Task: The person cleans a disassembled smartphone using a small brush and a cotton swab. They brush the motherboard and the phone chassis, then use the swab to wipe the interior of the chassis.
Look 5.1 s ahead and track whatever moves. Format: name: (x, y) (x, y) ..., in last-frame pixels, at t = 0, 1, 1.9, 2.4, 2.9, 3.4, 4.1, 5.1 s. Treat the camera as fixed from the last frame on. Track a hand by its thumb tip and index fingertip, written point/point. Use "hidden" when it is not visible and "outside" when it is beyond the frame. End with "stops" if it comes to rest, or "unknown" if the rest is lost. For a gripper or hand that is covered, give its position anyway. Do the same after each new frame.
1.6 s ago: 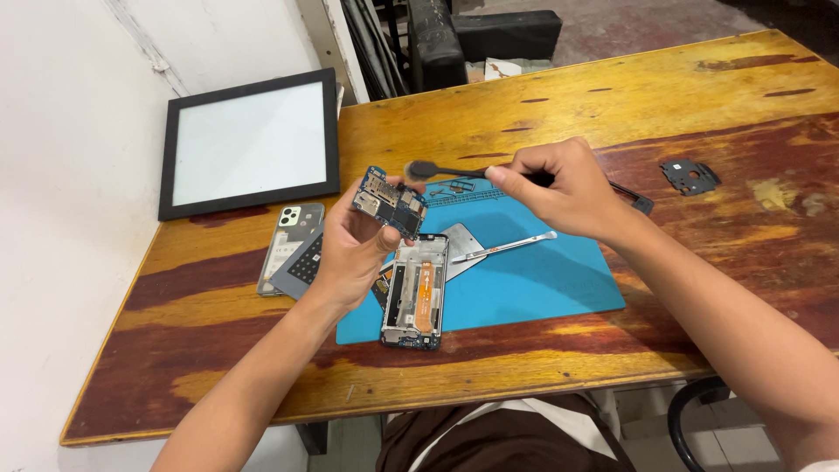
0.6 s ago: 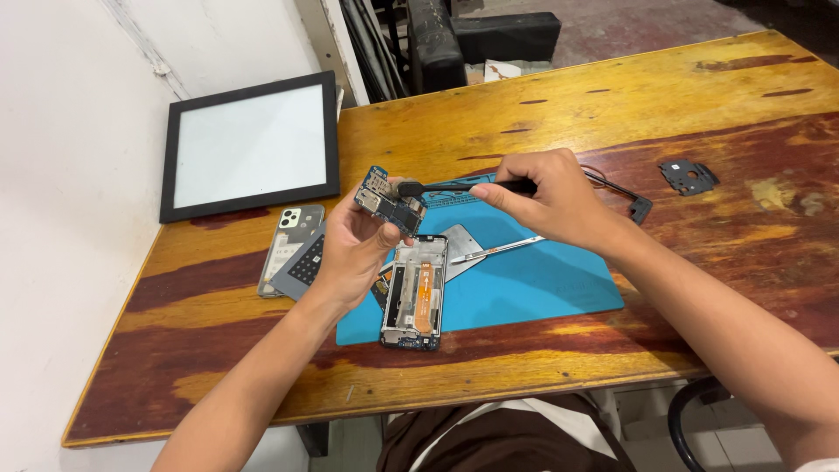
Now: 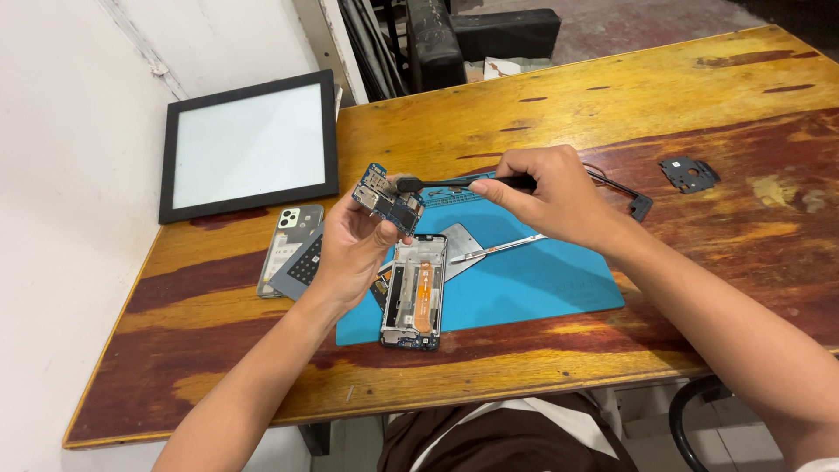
small black brush: (471, 184) (479, 184) (482, 190) (530, 142) (519, 178) (533, 211) stops
phone motherboard: (388, 201) (398, 203) (407, 203) (402, 199) (427, 224) (416, 218) (418, 217) (401, 225)
left hand: (390, 225)/(401, 184) (396, 224)/(419, 187) (391, 208)/(429, 206) (386, 204)/(423, 192) (434, 247)/(423, 201) (423, 241)/(414, 193) (426, 241)/(410, 194) (414, 243)/(392, 213)
right hand: (478, 189)/(497, 192) (486, 187)/(508, 196) (490, 195)/(520, 192) (533, 149)/(569, 150) (520, 185)/(554, 176) (538, 223)/(558, 208) (456, 262)/(451, 179) (438, 275)/(436, 265)

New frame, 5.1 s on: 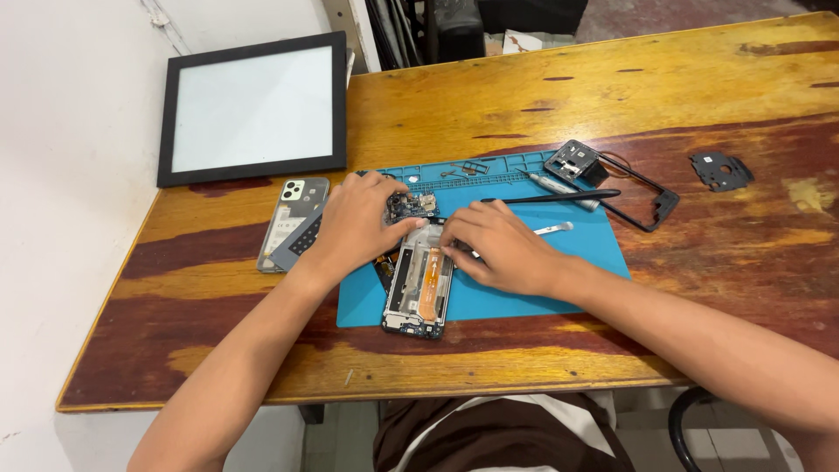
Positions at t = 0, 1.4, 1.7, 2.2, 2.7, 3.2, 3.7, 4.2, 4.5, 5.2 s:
small black brush: (547, 198) (539, 194) (545, 187) (515, 146) (496, 169) (495, 204) (482, 211) (482, 254) (446, 274) (459, 219)
phone chassis: (419, 279) (435, 246) (434, 234) (417, 233) (418, 234) (410, 232) (398, 222) (396, 221) (398, 220) (408, 226)
left hand: (423, 225)/(401, 192) (434, 248)/(443, 209) (420, 224)/(458, 195) (377, 160)/(454, 176) (377, 161)/(457, 175) (372, 159)/(444, 168) (347, 159)/(425, 162) (343, 159)/(422, 165) (343, 159)/(420, 164) (348, 160)/(432, 162)
right hand: (446, 259)/(445, 248) (521, 211)/(519, 196) (535, 197)/(535, 189) (511, 150)/(513, 146) (491, 178)/(497, 169) (488, 212)/(509, 224) (479, 221)/(511, 225) (474, 267)/(507, 259) (438, 289)/(475, 266) (460, 216)/(471, 213)

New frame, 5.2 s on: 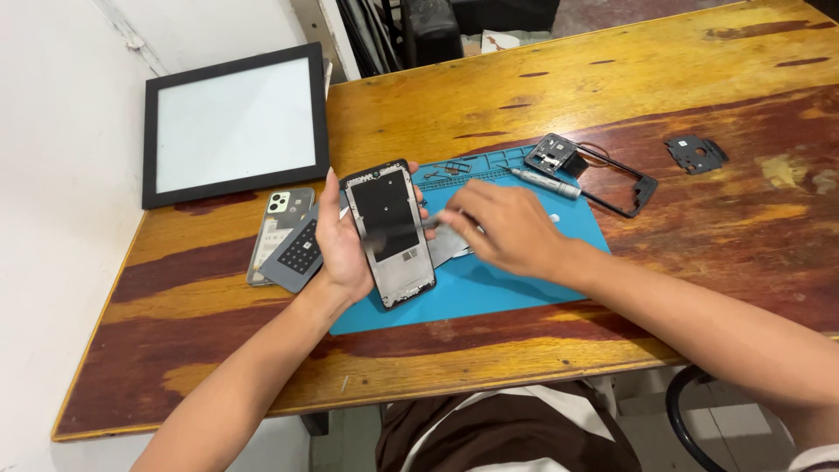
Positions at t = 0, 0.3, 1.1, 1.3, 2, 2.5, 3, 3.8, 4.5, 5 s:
small black brush: (439, 223) (441, 191) (433, 234) (436, 248) (437, 262) (436, 267) (478, 244) (450, 244) (442, 193) (441, 192)
left hand: (327, 172)/(411, 167) (338, 175)/(415, 171) (336, 178)/(408, 178) (327, 181)/(405, 183) (330, 177)/(424, 204) (329, 171)/(423, 197) (323, 164)/(412, 192) (326, 164)/(412, 190) (331, 182)/(423, 200) (335, 180)/(420, 200)
right hand: (443, 220)/(454, 215) (450, 202)/(455, 194) (439, 243)/(444, 239) (445, 259)/(448, 256) (441, 275)/(453, 255) (442, 280)/(453, 263) (482, 258)/(488, 244) (455, 255)/(472, 231) (454, 206)/(467, 198) (454, 205)/(468, 198)

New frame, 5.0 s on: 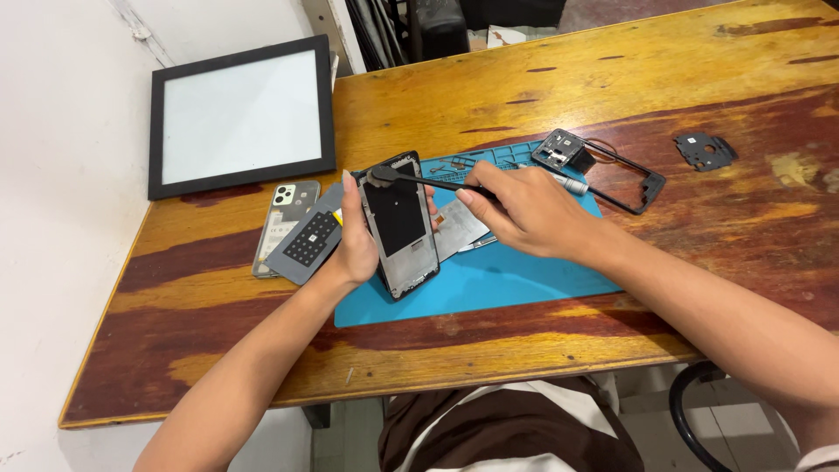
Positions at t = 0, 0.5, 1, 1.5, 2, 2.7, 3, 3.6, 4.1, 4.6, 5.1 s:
small black brush: (450, 186) (453, 186) (448, 191) (448, 196) (446, 200) (447, 202) (447, 203) (448, 206) (450, 191) (442, 195) (440, 204)
phone chassis: (399, 226) (400, 227) (400, 227) (402, 227) (400, 225) (398, 226) (398, 226) (398, 225) (399, 225) (395, 190) (389, 188)
left hand: (343, 172)/(428, 194) (345, 174)/(429, 193) (348, 180)/(427, 192) (348, 181)/(426, 191) (343, 181)/(423, 196) (340, 181)/(421, 196) (339, 182)/(420, 197) (339, 179)/(420, 199) (343, 182)/(425, 194) (385, 210)/(373, 142) (377, 212)/(366, 138)
right hand: (463, 199)/(476, 193) (463, 199)/(478, 192) (459, 207)/(474, 197) (459, 210)/(472, 203) (457, 215)/(472, 208) (458, 215)/(472, 209) (459, 215)/(474, 207) (459, 217)/(468, 212) (464, 196)/(476, 210) (459, 199)/(457, 222) (457, 206)/(459, 231)

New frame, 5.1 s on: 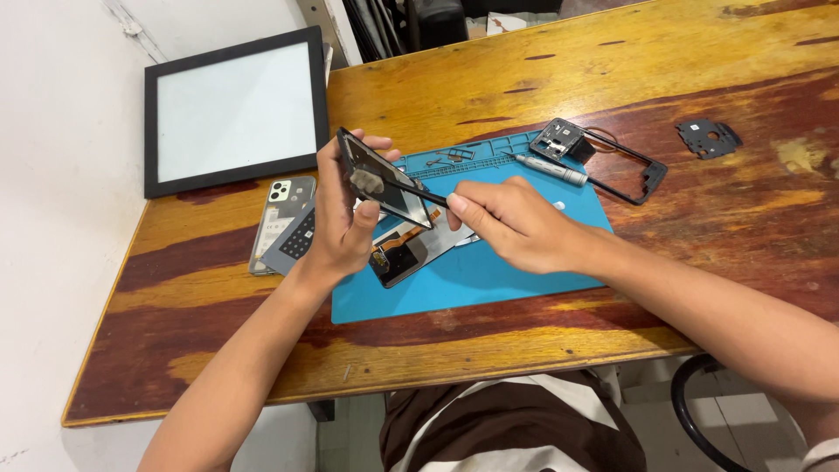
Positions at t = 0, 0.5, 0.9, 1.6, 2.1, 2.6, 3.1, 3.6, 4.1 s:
small black brush: (437, 199) (437, 198) (435, 203) (435, 203) (433, 203) (434, 210) (439, 210) (440, 210) (441, 223)
phone chassis: (384, 184) (385, 185) (383, 187) (391, 215) (392, 218) (391, 219) (390, 218) stops
left hand: (372, 209)/(360, 133) (371, 214)/(360, 134) (362, 216)/(362, 134) (339, 188)/(411, 160) (334, 184)/(416, 166) (334, 180)/(417, 170) (334, 180)/(416, 171) (334, 181)/(418, 175) (321, 170)/(408, 166)
right hand: (454, 201)/(457, 226) (453, 200)/(457, 227) (452, 204)/(456, 229) (450, 207)/(456, 229) (447, 209)/(455, 227) (445, 220)/(457, 225) (447, 225)/(455, 215) (448, 223)/(455, 214) (449, 233)/(459, 223)

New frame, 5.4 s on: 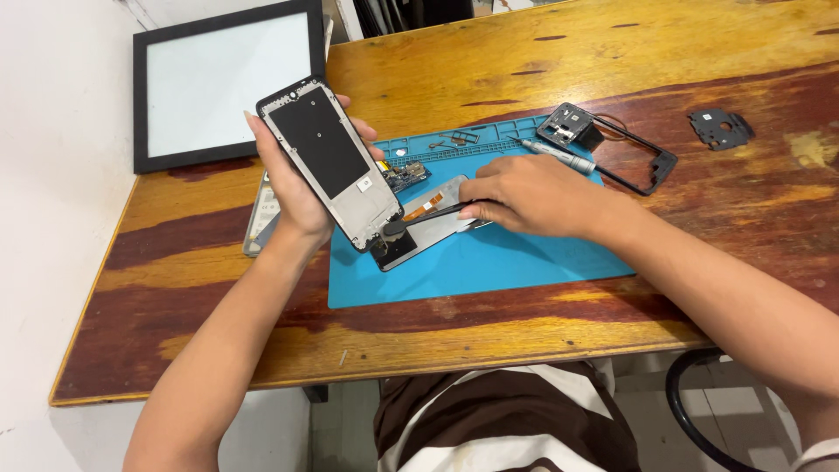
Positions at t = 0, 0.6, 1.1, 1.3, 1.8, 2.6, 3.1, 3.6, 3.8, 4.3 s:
small black brush: (456, 208) (461, 206) (472, 190) (476, 176) (474, 204) (495, 133) (496, 132) (481, 141) (493, 134) (485, 140)
phone chassis: (330, 164) (334, 166) (355, 179) (366, 187) (357, 182) (388, 214) (383, 216) (406, 234) (396, 222) (395, 221)
left hand: (245, 119)/(345, 104) (247, 118)/(348, 106) (286, 111)/(383, 124) (303, 114)/(397, 134) (292, 116)/(383, 121) (352, 133)/(417, 153) (355, 132)/(421, 176) (387, 153)/(441, 194) (371, 145)/(432, 181) (367, 143)/(430, 180)
right hand: (465, 219)/(467, 203) (470, 219)/(467, 204) (483, 200)/(482, 181) (484, 189)/(484, 169) (484, 215)/(483, 198) (502, 145)/(508, 122) (500, 143)/(506, 120) (486, 156)/(494, 137) (492, 148)/(500, 128) (483, 154)/(493, 135)

